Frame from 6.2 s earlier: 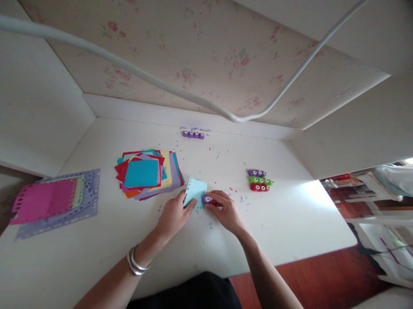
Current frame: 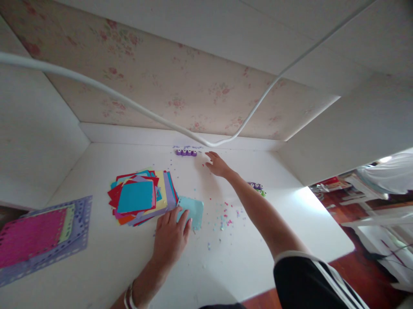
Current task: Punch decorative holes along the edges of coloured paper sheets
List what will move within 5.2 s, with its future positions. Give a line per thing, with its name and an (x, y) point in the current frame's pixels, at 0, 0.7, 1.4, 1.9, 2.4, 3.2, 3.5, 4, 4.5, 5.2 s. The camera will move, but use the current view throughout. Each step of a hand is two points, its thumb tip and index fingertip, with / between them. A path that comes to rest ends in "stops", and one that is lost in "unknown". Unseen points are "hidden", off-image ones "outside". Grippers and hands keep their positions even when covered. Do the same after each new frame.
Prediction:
light blue paper sheet: (191, 210) (192, 214) (193, 213) (193, 213) (194, 214) (191, 215) (188, 212) (182, 207) stops
small purple craft punch: (194, 154) (199, 163) (200, 164) (200, 164) (200, 164) (201, 174) (204, 186) (202, 206) (198, 207) (197, 208)
left hand: (188, 220)/(189, 212) (186, 218)/(187, 209) (190, 219)/(189, 210) (189, 218)/(188, 210) (189, 218)/(187, 209) (185, 223)/(181, 204) (187, 220)/(183, 203) (186, 211)/(178, 206) stops
right hand: (208, 164)/(205, 153) (199, 166)/(196, 158) (263, 186)/(260, 185) (264, 184)/(262, 183) (261, 176)/(257, 176) (203, 177)/(200, 171) (207, 191)/(203, 184) (204, 210)/(203, 201) (200, 212)/(199, 204) (199, 213)/(197, 206)

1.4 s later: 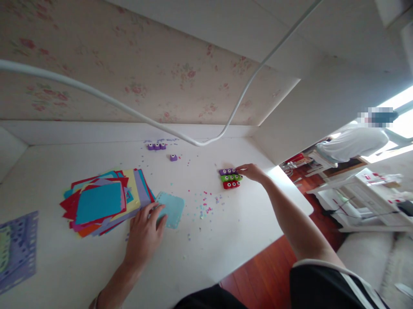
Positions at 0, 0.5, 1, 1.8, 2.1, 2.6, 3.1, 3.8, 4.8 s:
light blue paper sheet: (170, 209) (169, 208) (170, 209) (167, 211) (163, 209) (154, 205) (154, 206) (155, 206) (157, 207)
small purple craft punch: (174, 158) (174, 158) (174, 158) (175, 168) (179, 180) (174, 201) (169, 203) (168, 204) (167, 208)
left hand: (165, 215)/(163, 207) (164, 215)/(163, 207) (164, 215)/(161, 206) (161, 221)/(154, 202) (161, 217)/(155, 201) (158, 209)/(149, 205) (157, 209)/(147, 204) (157, 210)/(147, 203) (161, 213)/(142, 196)
right hand: (238, 171)/(236, 170) (239, 169)/(238, 168) (236, 161)/(233, 162) (178, 170)/(175, 165) (183, 184)/(178, 177) (178, 204)/(176, 196) (173, 208)/(172, 199) (172, 208)/(170, 201) (172, 211)/(167, 207)

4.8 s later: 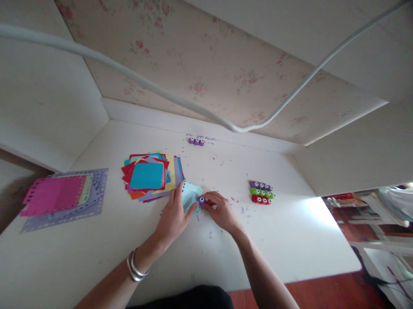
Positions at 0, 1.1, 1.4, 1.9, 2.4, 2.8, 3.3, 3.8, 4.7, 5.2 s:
small purple craft punch: (202, 200) (199, 200) (199, 200) (200, 199) (201, 200) (212, 203) (251, 174) (254, 178) stops
small purple craft punch: (202, 142) (202, 142) (202, 142) (202, 142) (202, 142) (202, 142) (202, 142) (202, 142) (205, 149) (221, 184)
left hand: (195, 202)/(182, 182) (195, 211)/(196, 201) (195, 211)/(196, 201) (195, 211)/(197, 202) (196, 212)/(199, 201) (196, 212)/(198, 201) (196, 211)/(198, 200) (196, 211)/(198, 200) (191, 205)/(184, 196) (187, 205)/(188, 196)
right hand: (204, 204)/(200, 199) (203, 198)/(199, 201) (202, 198)/(199, 198) (201, 198)/(201, 200) (203, 198)/(203, 200) (214, 196)/(212, 194) (253, 177)/(249, 173) (260, 179)/(253, 175) (206, 150)/(202, 149) (222, 187)/(221, 182)

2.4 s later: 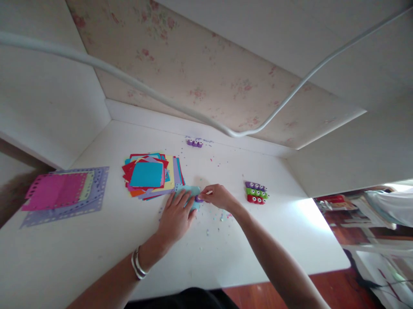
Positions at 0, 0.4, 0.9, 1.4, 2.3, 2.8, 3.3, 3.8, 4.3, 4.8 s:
small purple craft punch: (199, 197) (210, 199) (246, 174) (250, 179) stops
small purple craft punch: (200, 144) (200, 144) (200, 144) (200, 144) (204, 150) (219, 183) (212, 199) (210, 197) stops
left hand: (195, 209)/(197, 199) (195, 209)/(196, 199) (195, 208)/(197, 198) (195, 208)/(196, 198) (190, 203)/(183, 194) (186, 202)/(187, 194) (190, 197)/(187, 197) stops
right hand: (201, 196)/(201, 198) (212, 194)/(210, 192) (249, 177)/(245, 174) (256, 179)/(249, 176) (204, 151)/(200, 150) (220, 186)/(219, 181) (213, 203)/(213, 197) (210, 203)/(209, 195) stops

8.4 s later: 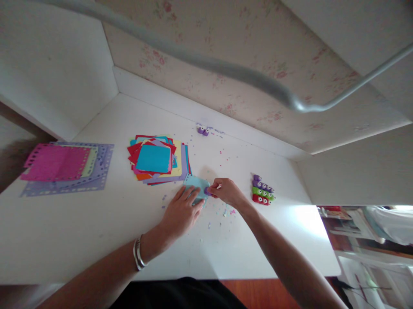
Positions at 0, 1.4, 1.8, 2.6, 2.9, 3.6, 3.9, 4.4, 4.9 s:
small purple craft punch: (208, 191) (270, 178) (265, 178) stops
small purple craft punch: (206, 132) (206, 132) (206, 132) (207, 133) (217, 150) (219, 193) (216, 192) (214, 192) (213, 192)
left hand: (200, 208)/(205, 201) (201, 205)/(205, 201) (200, 204)/(205, 200) (197, 195)/(190, 180) (193, 196)/(193, 182) (201, 191)/(197, 192) (200, 193)/(197, 194) (200, 193)/(196, 195) (199, 193)/(196, 197)
right hand: (209, 190)/(212, 193) (271, 179)/(267, 173) (270, 178)/(263, 173) (211, 138)/(206, 131) (219, 151)/(216, 147) (220, 198)/(220, 189) (217, 197)/(217, 189) (214, 198)/(214, 189) (214, 197)/(213, 189)

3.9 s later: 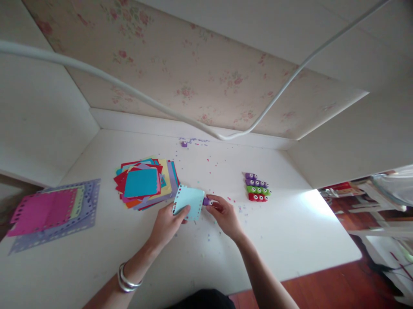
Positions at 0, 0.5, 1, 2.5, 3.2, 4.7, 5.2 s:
small purple craft punch: (207, 202) (205, 203) (203, 202) (203, 202) (203, 203) (252, 176) (261, 176)
left hand: (189, 206)/(188, 208) (189, 207)/(188, 210) (188, 207)/(187, 212) (199, 227)/(201, 216) stops
right hand: (208, 207)/(207, 198) (205, 208)/(204, 200) (204, 207)/(202, 200) (204, 200)/(202, 199) (202, 199)/(203, 200) (249, 179)/(246, 172) (265, 177)/(258, 173)

